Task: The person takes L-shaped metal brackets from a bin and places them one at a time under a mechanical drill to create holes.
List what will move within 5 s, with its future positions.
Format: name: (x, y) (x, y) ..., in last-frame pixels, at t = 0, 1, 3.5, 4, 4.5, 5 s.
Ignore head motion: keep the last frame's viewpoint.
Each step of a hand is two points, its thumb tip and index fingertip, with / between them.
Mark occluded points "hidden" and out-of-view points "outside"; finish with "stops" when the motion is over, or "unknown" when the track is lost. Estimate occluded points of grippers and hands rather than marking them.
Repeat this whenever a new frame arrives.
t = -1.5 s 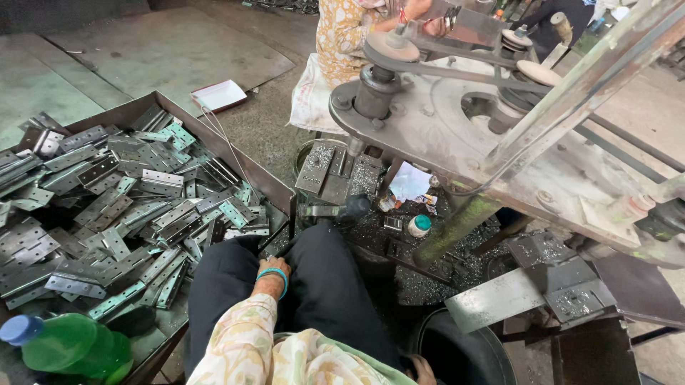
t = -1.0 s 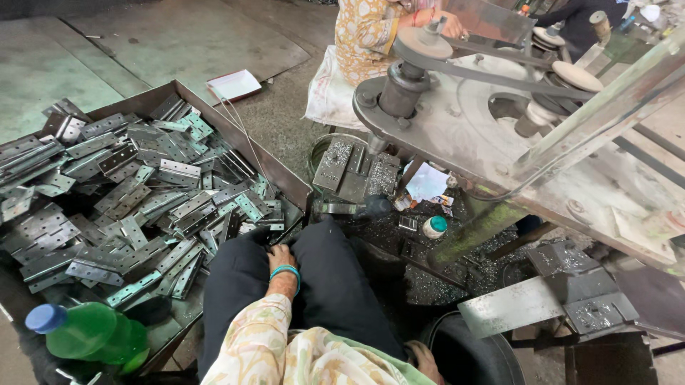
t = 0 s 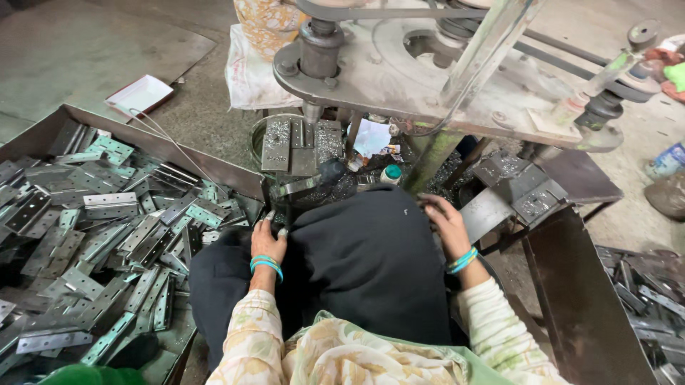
left hand: (283, 231)/(268, 215) (275, 243)/(276, 237) unknown
right hand: (426, 209)/(418, 196) (471, 174)/(474, 164) (391, 243)/(390, 241) (373, 253)/(375, 253) (375, 256)/(378, 255) (354, 200)/(352, 195)

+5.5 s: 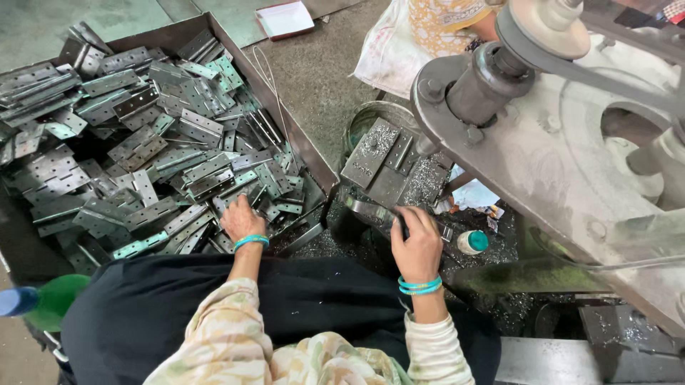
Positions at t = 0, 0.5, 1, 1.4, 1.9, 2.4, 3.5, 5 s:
bent metal lever with black grip: (382, 218) (391, 228) (394, 233) (395, 236) (375, 269) (374, 273) (375, 274) (395, 223)
perforated steel hinge bracket: (233, 201) (374, 157) (393, 173) (397, 190) (401, 170) (405, 167) (412, 156) (403, 190)
left hand: (250, 212)/(244, 197) (359, 188)/(366, 174) (383, 200)/(382, 181) (381, 213)/(381, 199) (387, 201)/(388, 188) (391, 190)/(392, 181) (398, 182)/(397, 176) (375, 185)/(376, 169)
right hand: (396, 220)/(398, 206) (402, 249)/(404, 234) (402, 252)/(403, 239) (400, 255)/(417, 231) (368, 311)/(388, 286) (368, 311)/(388, 281) (362, 323)/(379, 286) (414, 204)/(421, 191)

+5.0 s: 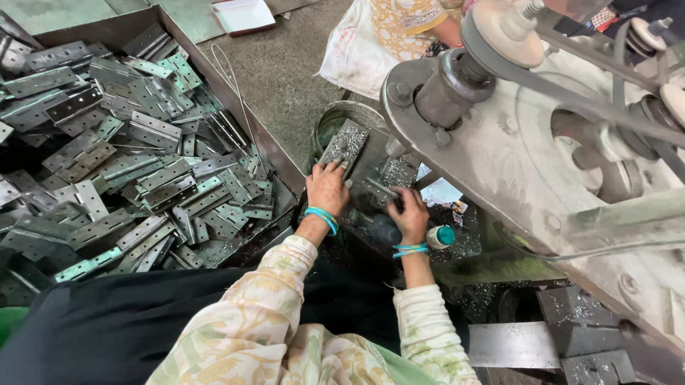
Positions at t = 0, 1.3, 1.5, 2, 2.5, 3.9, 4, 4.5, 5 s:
bent metal lever with black grip: (369, 222) (353, 267) (352, 265) (353, 260) (351, 268) (355, 248) (356, 247) (355, 249) (362, 254)
perforated steel hinge bracket: (377, 189) (374, 169) (378, 163) (381, 153) stops
perforated steel hinge bracket: hidden hidden hidden hidden hidden (260, 178) (257, 172) (292, 161) (372, 184)
left hand: (349, 185)/(349, 170) (363, 191)/(364, 184) (363, 188)/(365, 180) (365, 179)/(366, 170) (374, 176)/(372, 169) (266, 188)/(267, 184) (260, 183)/(263, 178) (271, 166)/(260, 147) (363, 211)/(360, 196)
right hand: (388, 203)/(394, 190) (348, 305)/(365, 278) (344, 308)/(362, 279) (342, 303)/(361, 272) (341, 306)/(361, 275) (356, 289)/(370, 263) stops

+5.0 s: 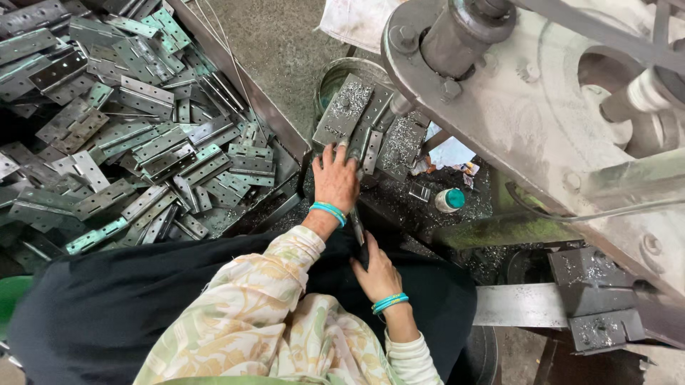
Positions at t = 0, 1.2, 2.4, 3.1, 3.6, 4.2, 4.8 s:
bent metal lever with black grip: (356, 222) (347, 217) (344, 223) (337, 226) (341, 224) (342, 224) (354, 225)
perforated steel hinge bracket: (381, 109) (375, 104) (381, 94) hidden hidden hidden hidden
perforated steel hinge bracket: (365, 149) (364, 139) (370, 127) (377, 113) (373, 116) (376, 115) (366, 117)
left hand: (355, 177)/(352, 162) (352, 166)/(353, 156) (356, 157)/(357, 148) (361, 153)/(362, 144) (360, 146)/(361, 139) (362, 145)/(363, 139) (352, 152)/(352, 145)

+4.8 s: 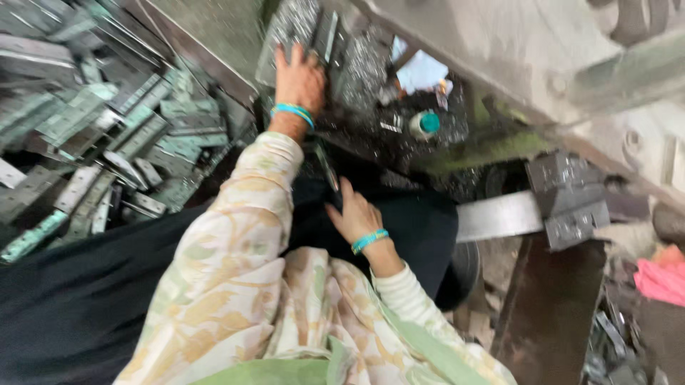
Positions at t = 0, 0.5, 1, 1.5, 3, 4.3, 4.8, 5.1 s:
bent metal lever with black grip: (329, 173) (333, 180) (316, 171) (316, 171) (319, 179) (304, 164) stops
perforated steel hinge bracket: (331, 41) (330, 92) (352, 118) (328, 81) (337, 54) (342, 33) stops
left hand: (321, 87)/(320, 79) (318, 127)/(318, 113) (326, 104)/(323, 92) (308, 93)/(307, 74) (325, 84)/(326, 75) (269, 98)/(260, 79) (208, 151)/(202, 135) (178, 132)/(173, 118)
right hand: (330, 212)/(345, 183) (334, 208)/(350, 180) (369, 131)/(382, 107) (336, 103)/(333, 89) (333, 227)/(344, 188) (334, 212)/(344, 174) stops

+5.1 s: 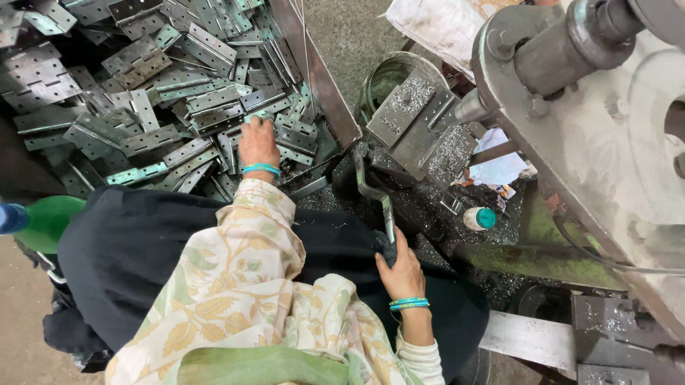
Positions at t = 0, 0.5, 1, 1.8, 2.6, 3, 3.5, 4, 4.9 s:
perforated steel hinge bracket: (440, 112) (440, 112) (440, 112) (440, 112) (447, 98) (451, 92) hidden hidden hidden
perforated steel hinge bracket: (255, 128) (255, 130) (258, 133) (388, 125) (421, 132) (428, 122) (433, 117) (436, 117) (424, 136)
left hand: (267, 142)/(269, 130) (265, 152)/(264, 140) (262, 152)/(252, 134) (381, 139)/(368, 108) (405, 160)/(407, 149) (406, 154)/(408, 145) (410, 146)/(412, 140) (413, 145)/(413, 138) (402, 166)/(404, 158)
right hand: (378, 256)/(397, 226) (378, 256)/(397, 225) (377, 256)/(397, 225) (377, 258)/(397, 226) (370, 250)/(386, 242) (374, 249)/(389, 239) (372, 250)/(386, 243) (370, 250)/(385, 239) (378, 246)/(390, 237)

